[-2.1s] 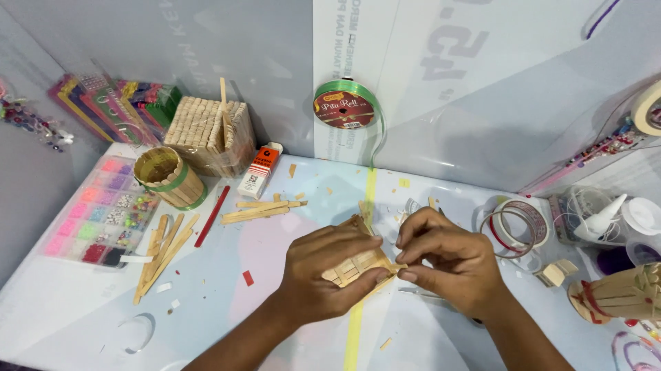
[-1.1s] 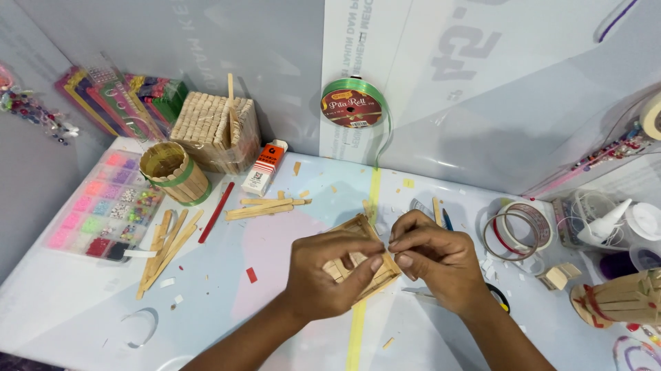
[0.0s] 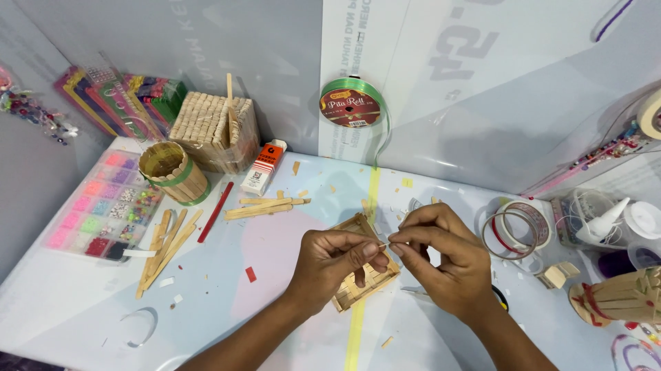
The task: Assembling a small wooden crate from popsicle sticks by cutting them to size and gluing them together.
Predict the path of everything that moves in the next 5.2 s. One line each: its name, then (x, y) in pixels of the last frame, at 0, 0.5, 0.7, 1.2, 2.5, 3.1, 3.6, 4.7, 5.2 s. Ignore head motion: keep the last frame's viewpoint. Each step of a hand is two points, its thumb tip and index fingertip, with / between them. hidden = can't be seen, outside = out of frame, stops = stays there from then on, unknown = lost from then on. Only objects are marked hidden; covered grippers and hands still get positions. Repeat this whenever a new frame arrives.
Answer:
square popsicle-stick crate: (355, 265) (355, 265) (350, 262) (372, 273) (366, 274) (365, 274) (366, 273) (361, 277) (359, 278)
left hand: (375, 246)/(383, 252) (313, 208)/(318, 200) (311, 241)/(301, 220) (341, 254)/(335, 229) (341, 252)/(341, 233) (341, 252)/(341, 233) (342, 252)/(342, 231) (339, 257)/(341, 233) (337, 257)/(341, 233)
right hand: (394, 245)/(392, 236) (384, 228)/(382, 210) (374, 241)/(383, 207) (404, 258)/(416, 220) (371, 242)/(362, 217) (363, 238)/(354, 220) (362, 237)/(355, 219) (352, 244)/(347, 243) (352, 244)/(348, 243)

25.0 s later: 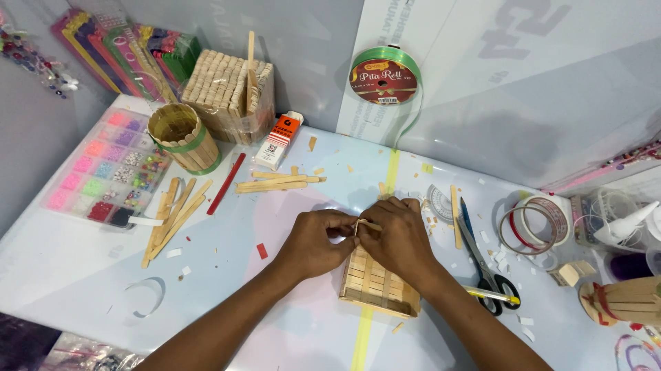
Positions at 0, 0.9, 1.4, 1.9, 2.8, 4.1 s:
left hand: (357, 240)/(361, 220) (352, 317)/(363, 201) (353, 313)/(367, 203) (353, 313)/(364, 202) (353, 313)/(363, 200) (351, 318)/(365, 204)
right hand: (364, 225)/(362, 224) (393, 231)/(389, 226) (377, 228)/(376, 218) (369, 227)/(367, 228) (372, 227)/(366, 230) (399, 225)/(387, 213)

